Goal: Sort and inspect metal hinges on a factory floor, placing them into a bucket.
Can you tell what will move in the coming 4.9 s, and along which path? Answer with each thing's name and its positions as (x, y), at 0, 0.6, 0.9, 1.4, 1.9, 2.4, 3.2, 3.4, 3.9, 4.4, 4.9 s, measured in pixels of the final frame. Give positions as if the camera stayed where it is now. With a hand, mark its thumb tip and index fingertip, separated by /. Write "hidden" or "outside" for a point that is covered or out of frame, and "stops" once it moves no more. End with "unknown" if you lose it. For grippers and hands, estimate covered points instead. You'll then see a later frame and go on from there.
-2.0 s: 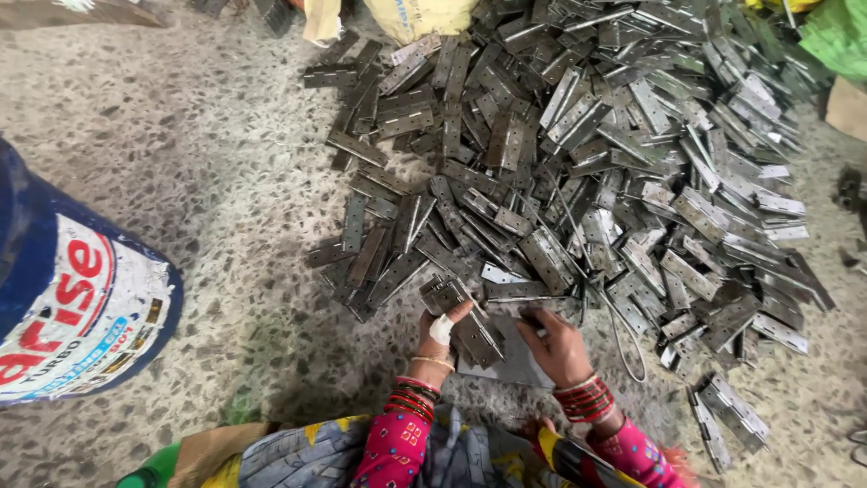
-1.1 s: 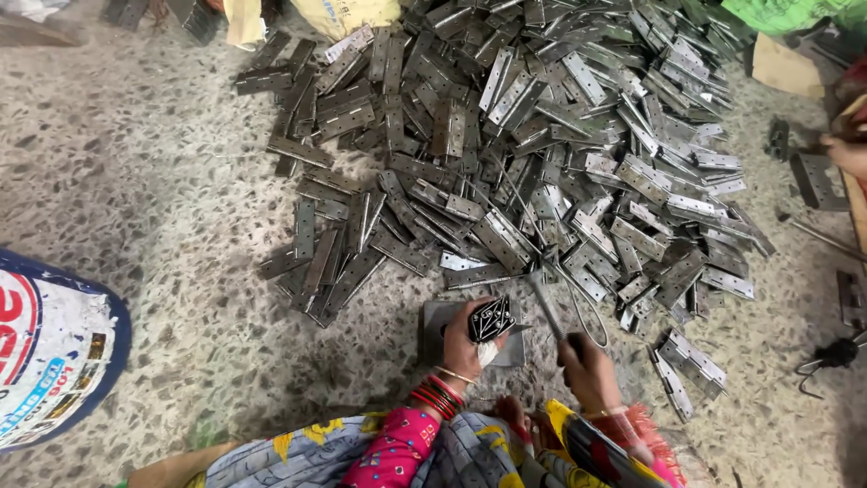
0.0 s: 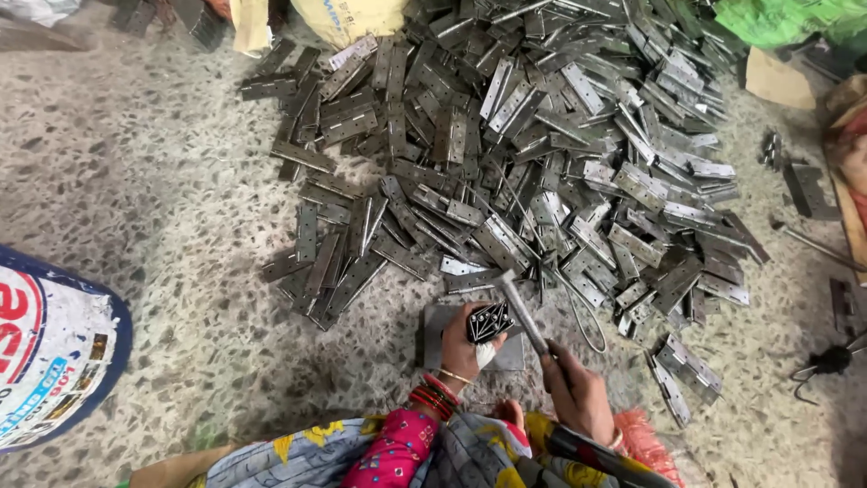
stack of metal hinges: (489, 323) (484, 325) (486, 326) (487, 324) (476, 316) (464, 320) (429, 306) (186, 234) outside hidden hidden
metal striking rod: (530, 327) (518, 333) (508, 343) (530, 330) (547, 342) (550, 355) stops
long looped wire tool: (557, 271) (557, 271) (557, 271) (557, 271) (557, 271) (557, 271) (557, 271) (557, 271) (557, 271) (557, 271) (565, 246)
left hand: (505, 335)/(490, 307) (502, 335)/(486, 310) (504, 334)/(489, 308) (506, 336)/(489, 309) (498, 328)/(479, 304) (464, 307)/(455, 297) (405, 300)/(411, 295) (12, 292)/(44, 252) (195, 263)/(201, 250) (386, 275)/(390, 271) (405, 281)/(408, 274)
right hand: (546, 366)/(546, 346) (538, 364)/(542, 338) (525, 373)/(526, 349) (547, 358)/(552, 334) (556, 360)/(561, 351) (499, 358)/(510, 324) (528, 315)/(499, 310) (532, 312)/(515, 300) (497, 337)/(488, 317) (550, 253)/(554, 232) (537, 268)/(550, 257)

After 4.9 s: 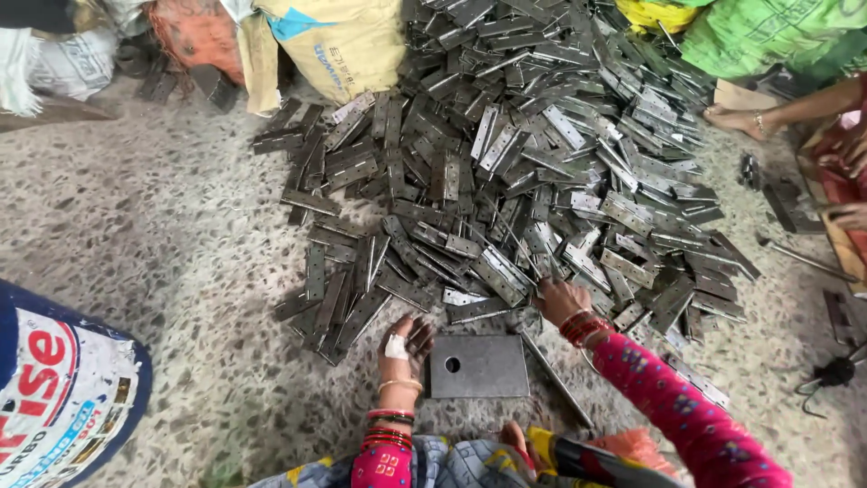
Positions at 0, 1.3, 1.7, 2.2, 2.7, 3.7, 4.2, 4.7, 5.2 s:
long looped wire tool: (558, 278) (576, 264) stops
left hand: (406, 323)/(409, 316) (416, 331)/(414, 326) (418, 330)/(416, 325) (418, 333)/(423, 338) (424, 336)/(432, 333) (420, 336)/(421, 331) (420, 336)/(421, 332) (412, 334)/(417, 334) (410, 335)/(400, 344)
right hand: (534, 301)/(546, 289) (487, 292)/(507, 266) (502, 290)/(510, 281) (472, 279)/(484, 264) (474, 276)/(481, 256) (471, 293)/(476, 268) (471, 284)/(479, 279) (449, 274)/(459, 262) (437, 280)/(452, 262)

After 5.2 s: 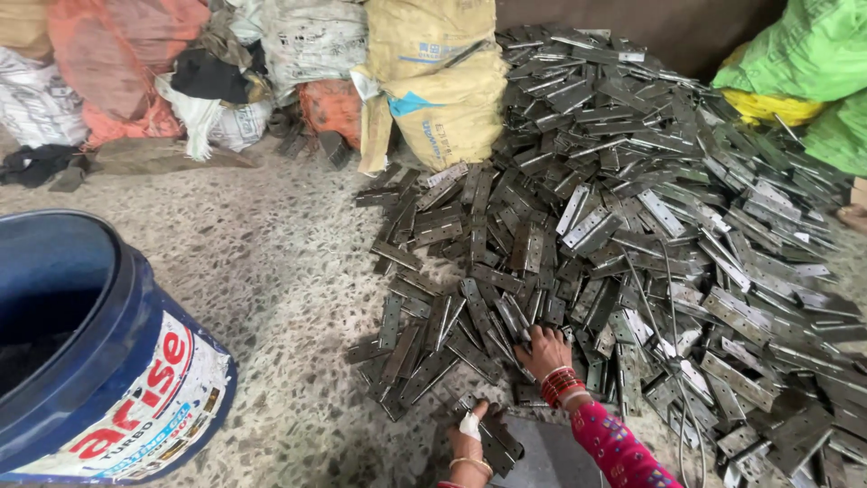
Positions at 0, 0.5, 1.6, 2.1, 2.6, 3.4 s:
stack of metal hinges: (489, 436) (491, 433) hidden hidden hidden (434, 426)
single dark metal hinge: hidden (550, 407) outside outside hidden hidden
right hand: (516, 349)/(533, 333) (563, 413)/(555, 413) outside outside outside (558, 404)/(566, 401)

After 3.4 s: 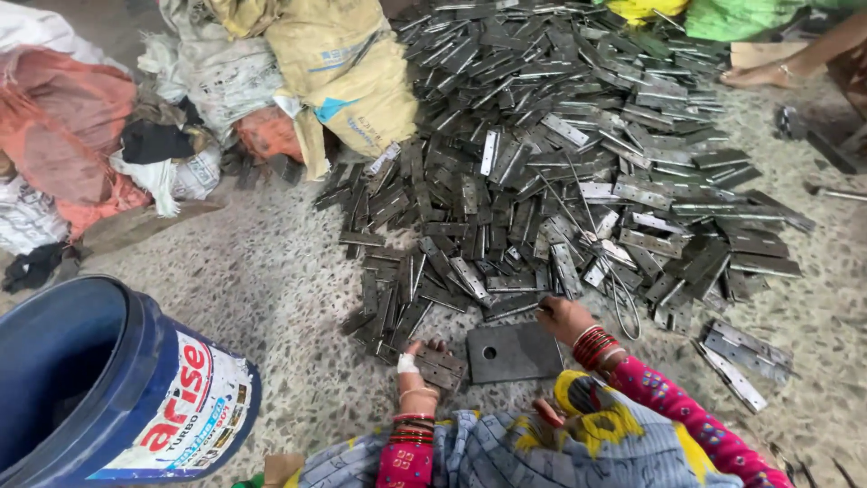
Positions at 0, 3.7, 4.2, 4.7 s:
stack of metal hinges: (439, 369) hidden hidden (463, 363)
right hand: (537, 315)/(544, 312) (496, 310)/(500, 298) (518, 323)/(521, 317) (489, 325)/(494, 320)

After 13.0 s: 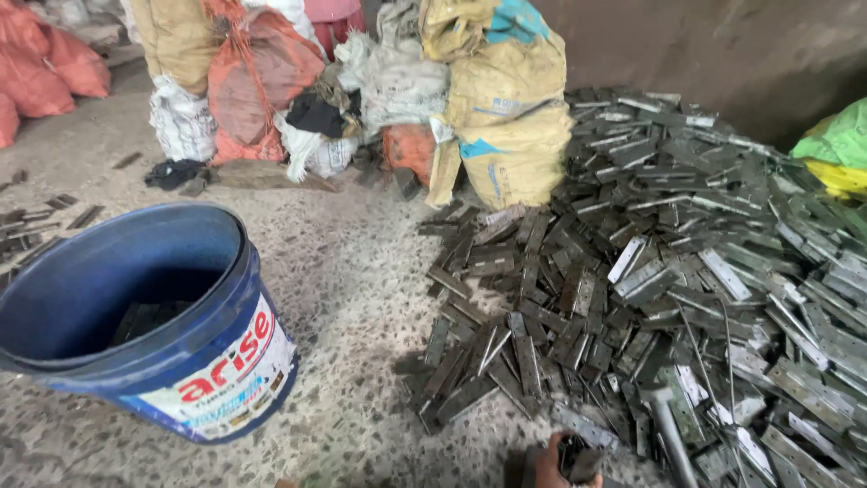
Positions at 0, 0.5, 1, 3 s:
stack of metal hinges: (580, 460) (584, 462) (582, 455) (603, 477)
left hand: (595, 462)/(576, 431) (601, 466)/(580, 433) (594, 460)/(574, 429) (606, 480)/(614, 467)

